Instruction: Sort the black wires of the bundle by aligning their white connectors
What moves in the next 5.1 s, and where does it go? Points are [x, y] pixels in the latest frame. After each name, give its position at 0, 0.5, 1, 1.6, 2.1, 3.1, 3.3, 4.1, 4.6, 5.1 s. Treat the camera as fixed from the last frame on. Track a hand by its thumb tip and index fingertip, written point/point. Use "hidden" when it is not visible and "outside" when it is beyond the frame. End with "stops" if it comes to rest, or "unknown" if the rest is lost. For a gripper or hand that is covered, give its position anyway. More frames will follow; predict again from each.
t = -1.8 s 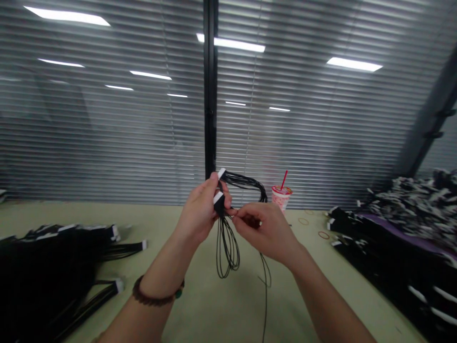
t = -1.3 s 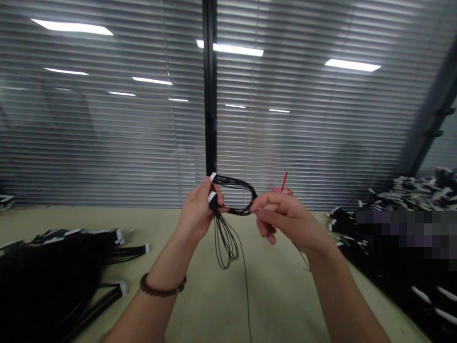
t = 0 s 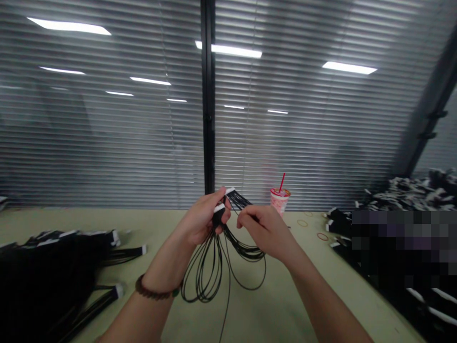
black wire bundle with white connectors: [226, 240] [226, 240] [228, 239] [227, 240] [227, 240] [232, 243] [234, 245] [232, 245] [227, 239] [220, 220]
left hand: [227, 188]/[231, 204] [228, 188]/[231, 205] [227, 189]/[232, 207] [228, 188]/[232, 207] [228, 188]/[233, 208] [238, 195]/[240, 215] [240, 196]/[242, 216] [242, 199]/[243, 223] [229, 190]/[232, 209] [210, 181]/[216, 195]
right hand: [242, 217]/[237, 229] [243, 217]/[237, 228] [244, 217]/[240, 228] [243, 218]/[238, 230] [244, 217]/[240, 230] [241, 212]/[243, 225] [243, 211]/[246, 224] [240, 210]/[240, 220] [239, 210]/[242, 210] [248, 201]/[257, 199]

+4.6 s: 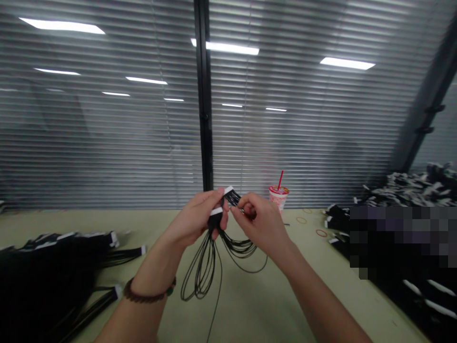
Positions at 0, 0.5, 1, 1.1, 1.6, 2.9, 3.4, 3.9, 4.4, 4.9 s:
black wire bundle with white connectors: [224, 238] [217, 219] [214, 214] [213, 211] [207, 216] [223, 245] [221, 244] [222, 244] [219, 242] [225, 245]
left hand: [225, 189]/[229, 208] [207, 181]/[213, 194] [201, 179]/[209, 190] [198, 177]/[206, 189] [198, 185]/[203, 195] [226, 196]/[229, 211] [224, 194]/[228, 210] [224, 195]/[228, 210] [224, 193]/[227, 211] [237, 199]/[241, 218]
right hand: [236, 209]/[239, 209] [245, 199]/[255, 198] [218, 227]/[218, 231] [216, 234]/[214, 227] [297, 184]/[290, 180] [234, 214]/[234, 225] [235, 212]/[235, 223] [236, 212]/[235, 223] [236, 211]/[235, 222] [236, 213]/[237, 226]

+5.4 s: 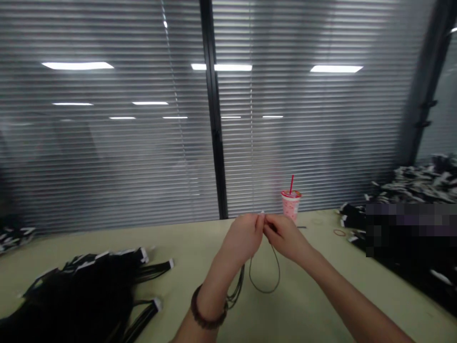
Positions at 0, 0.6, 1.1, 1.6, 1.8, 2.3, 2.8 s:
black wire bundle with white connectors: [251, 261] outside outside outside outside outside [254, 263]
left hand: [267, 217]/[266, 236] [303, 340]/[302, 333] [298, 317]/[282, 306] [301, 319]/[278, 313] [298, 313]/[272, 305] [280, 293]/[268, 268] [196, 222]/[195, 225]
right hand: [261, 225]/[263, 235] [296, 291]/[293, 287] [295, 291]/[286, 289] [303, 309]/[293, 292] [302, 312]/[291, 289] [311, 280]/[300, 271] [330, 259]/[323, 268]

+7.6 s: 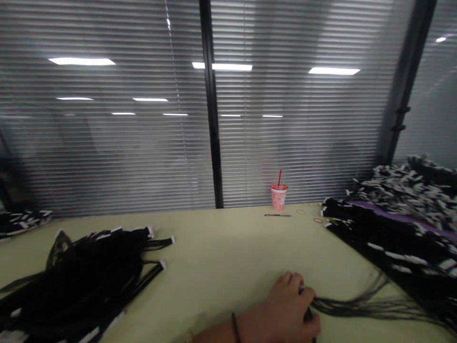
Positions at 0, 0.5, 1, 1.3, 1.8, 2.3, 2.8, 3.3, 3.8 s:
black wire bundle with white connectors: [321, 305] [322, 305] [259, 255] [269, 248] [272, 241] [274, 236] [275, 233] [275, 236] [272, 238]
left hand: [319, 326]/[313, 306] [318, 325]/[311, 301] [252, 248]/[250, 245] [244, 236]/[245, 241] [245, 237]/[245, 232] [238, 223]/[239, 225] [239, 227]/[236, 225] [241, 226]/[239, 220] [241, 223]/[238, 221]

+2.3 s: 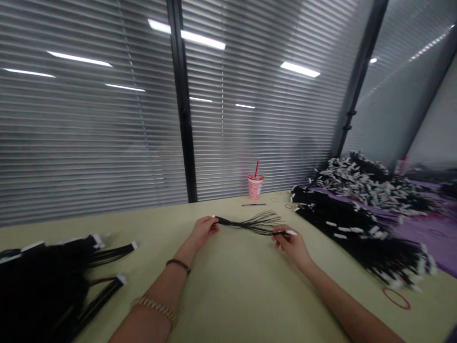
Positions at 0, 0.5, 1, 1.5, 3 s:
black wire bundle with white connectors: [253, 226] [254, 223] [254, 226] [252, 228] [237, 271]
left hand: [216, 217]/[218, 219] [217, 221]/[214, 220] [219, 220]/[217, 213] [219, 216]/[216, 215] [229, 251]/[229, 238]
right hand: [274, 234]/[274, 232] [284, 222]/[281, 225] [270, 252]/[266, 256] [273, 262]/[265, 259] [229, 276]/[227, 275]

